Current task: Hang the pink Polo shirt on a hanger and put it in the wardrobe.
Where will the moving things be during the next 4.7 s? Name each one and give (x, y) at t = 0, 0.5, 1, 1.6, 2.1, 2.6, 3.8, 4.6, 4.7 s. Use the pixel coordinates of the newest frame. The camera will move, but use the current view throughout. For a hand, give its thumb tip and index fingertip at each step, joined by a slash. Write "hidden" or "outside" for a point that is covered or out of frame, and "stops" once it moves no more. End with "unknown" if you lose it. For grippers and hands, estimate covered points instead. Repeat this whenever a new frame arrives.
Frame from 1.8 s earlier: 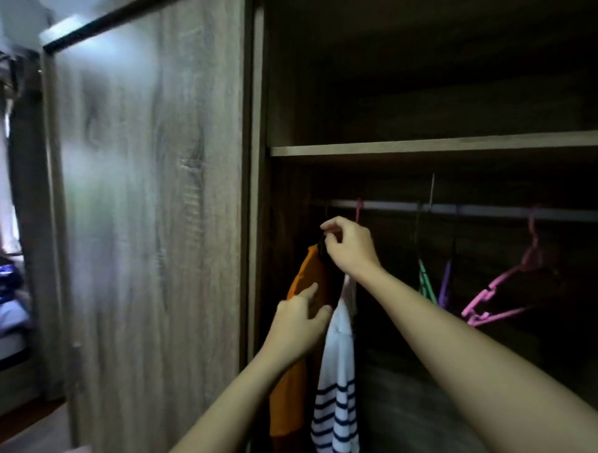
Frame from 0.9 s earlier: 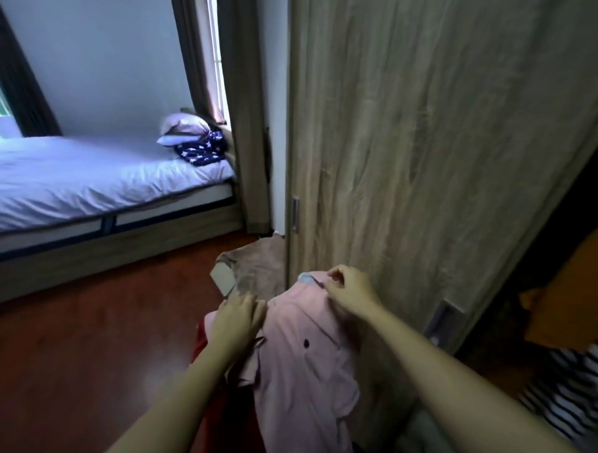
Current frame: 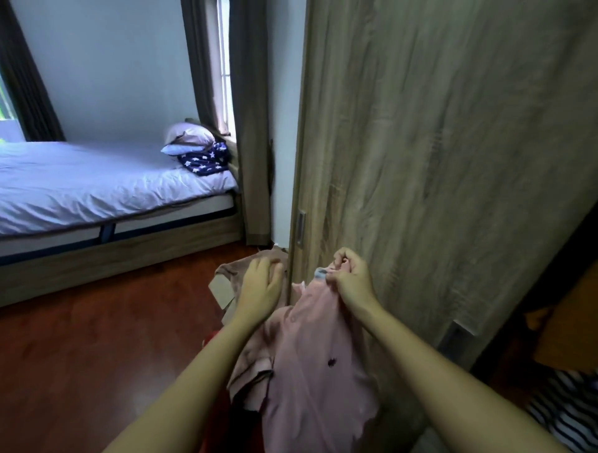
pink polo shirt: (313, 369) (589, 444) outside outside outside outside hidden outside outside
left hand: (286, 262)/(288, 260) (517, 290)/(491, 268) (539, 276)/(563, 275) outside outside outside outside outside outside
right hand: (330, 275)/(340, 266) outside outside outside outside outside outside outside outside

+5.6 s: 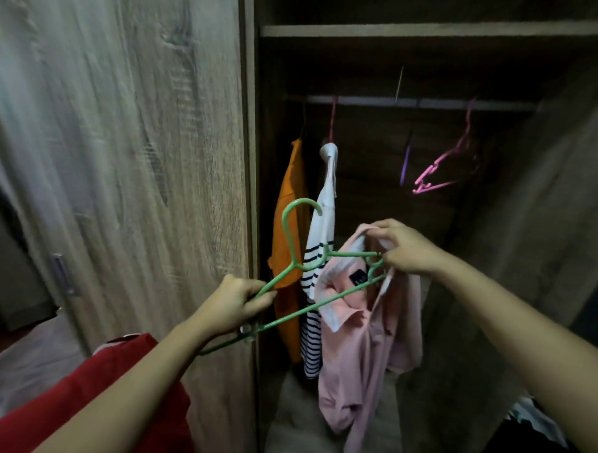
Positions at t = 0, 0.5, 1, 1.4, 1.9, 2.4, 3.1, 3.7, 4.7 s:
pink polo shirt: (363, 332) (377, 351) (416, 319) (419, 310) (410, 320) (408, 320) (386, 309) (335, 300) (356, 297)
green plastic hanger: (301, 276) (314, 258) (326, 240) (354, 216) (409, 239) (390, 228) (390, 206) (316, 198) (351, 192)
left hand: (279, 293)/(259, 307) (293, 267)/(275, 282) (336, 317)/(335, 297) (355, 313)/(350, 283) (307, 280)/(317, 271) (372, 263)/(369, 256) (331, 223)/(301, 229) (263, 216)/(233, 229) (303, 210)/(283, 218)
right hand: (384, 256)/(358, 235) (330, 231)/(347, 232) (350, 197)/(365, 204) (388, 180)/(394, 184) (434, 222)/(424, 209) (413, 215)/(413, 224) (453, 206)/(444, 201) (451, 228)/(460, 240) (443, 218)/(435, 225)

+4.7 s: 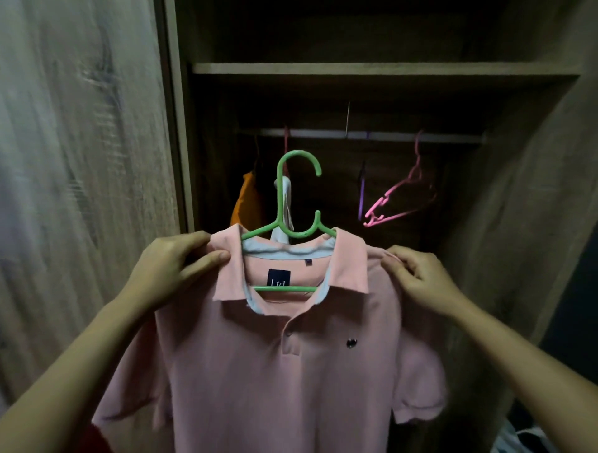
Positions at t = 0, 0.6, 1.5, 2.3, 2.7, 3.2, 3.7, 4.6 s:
pink polo shirt: (285, 355) (286, 356) (295, 369) (275, 382) (334, 330) (342, 276) (322, 248) (304, 253)
green plastic hanger: (285, 232) (260, 229) (293, 233) (323, 220) (349, 198) (337, 169) (326, 143) (327, 162)
left hand: (224, 255)/(201, 265) (208, 255)/(201, 262) (214, 277)/(218, 266) (296, 279)/(274, 273) (281, 218)/(275, 212) (279, 213)/(276, 204) (296, 220)/(293, 203) (188, 236)/(178, 212)
right hand: (382, 259)/(380, 263) (419, 238)/(400, 246) (366, 254)/(372, 257) (297, 207)/(295, 228) (311, 221)/(319, 222) (320, 203)/(322, 194) (311, 169)/(310, 171) (227, 192)/(223, 199)

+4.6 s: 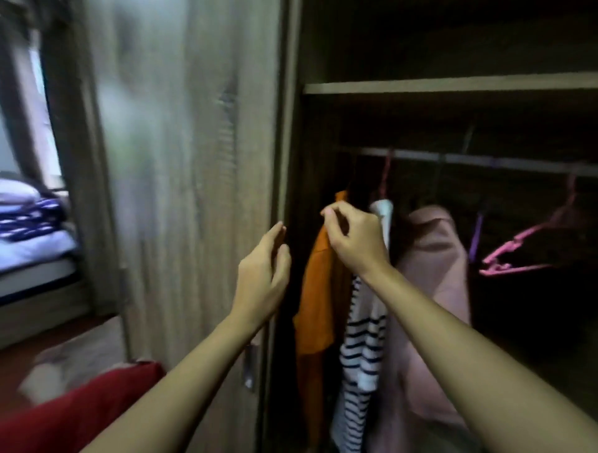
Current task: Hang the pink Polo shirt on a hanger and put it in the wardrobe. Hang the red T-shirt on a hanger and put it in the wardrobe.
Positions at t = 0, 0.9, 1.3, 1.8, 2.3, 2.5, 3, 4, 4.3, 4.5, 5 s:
red shirt with orange trim: (79, 411) (79, 411) outside outside (228, 427) outside outside outside outside outside outside
purple plastic hanger: (477, 234) (477, 234) (477, 234) (477, 234) (477, 234) (477, 234) (477, 234) (477, 234) (510, 214) (507, 209) (504, 222)
left hand: (285, 245)/(280, 220) (33, 425)/(33, 400) (51, 386)/(40, 364) (156, 296)/(174, 283) (210, 300)/(217, 301) (233, 295)/(244, 290) (277, 306)/(294, 316) (554, 250)/(539, 241) (558, 232)/(508, 210) (541, 242)/(508, 220) (531, 255)/(528, 257)
right hand: (328, 208)/(323, 214) (116, 389)/(148, 375) (130, 347)/(120, 341) (183, 242)/(168, 230) (386, 302)/(374, 286) (442, 372)/(424, 365) (486, 387)/(465, 366) outside/(572, 356) outside outside (597, 363)/(558, 340)

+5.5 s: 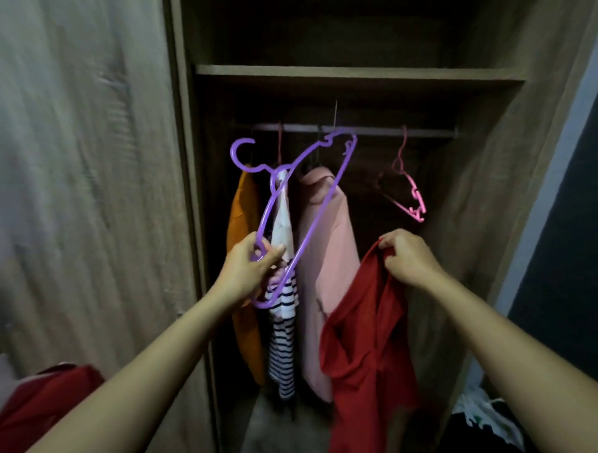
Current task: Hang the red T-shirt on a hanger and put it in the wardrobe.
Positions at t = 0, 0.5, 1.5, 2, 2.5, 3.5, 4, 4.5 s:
red shirt with orange trim: (371, 350) (359, 359) (378, 408) (356, 402) (339, 434) (258, 398) (243, 395) (228, 379)
purple plastic hanger: (294, 201) (274, 276) (305, 265) (329, 285) (320, 273) (286, 252) (272, 255) (234, 237)
left hand: (278, 249)/(267, 256) (210, 292)/(203, 315) (297, 364)/(298, 344) (269, 366)/(256, 313) (278, 329)/(263, 278) (188, 286)/(187, 249) (196, 264)/(190, 258) (162, 250)/(154, 254)
right hand: (394, 258)/(379, 246) (411, 252)/(393, 235) (323, 226)/(355, 239) (349, 243)/(391, 253) (336, 263)/(366, 272) (360, 260)/(351, 255) (349, 262)/(343, 251) (367, 283)/(366, 286)

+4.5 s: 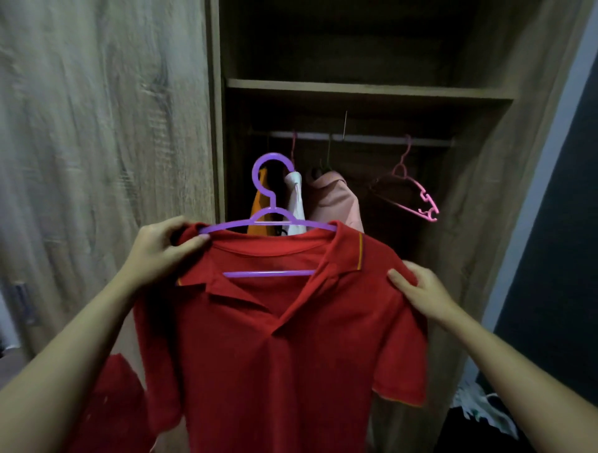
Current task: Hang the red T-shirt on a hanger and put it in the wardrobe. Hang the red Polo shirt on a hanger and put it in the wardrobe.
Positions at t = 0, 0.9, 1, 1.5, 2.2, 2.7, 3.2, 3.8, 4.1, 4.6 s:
red shirt with orange trim: (280, 341) (285, 345) (296, 350) (326, 357) (387, 277) (404, 236) (391, 210) (394, 211) (394, 211) hidden
purple plastic hanger: (272, 229) (276, 235) (300, 243) (329, 248) (407, 193) (395, 174) (372, 147) (370, 146) (370, 146) hidden
left hand: (211, 239)/(208, 241) (217, 249)/(220, 247) (235, 251)/(240, 246) (271, 267)/(264, 261) (396, 212)/(376, 221) (349, 201)/(341, 185) (349, 203)/(339, 175) (344, 187)/(334, 172) (274, 199)/(262, 185) (64, 383)/(31, 374)
right hand: (386, 268)/(383, 272) (420, 235)/(410, 248) (385, 236)/(378, 242) (373, 255)/(381, 237) (384, 188)/(383, 196) (373, 193)/(379, 186) (364, 169)/(362, 157) (362, 151)/(363, 143) (302, 178)/(295, 171) (151, 330)/(154, 315)

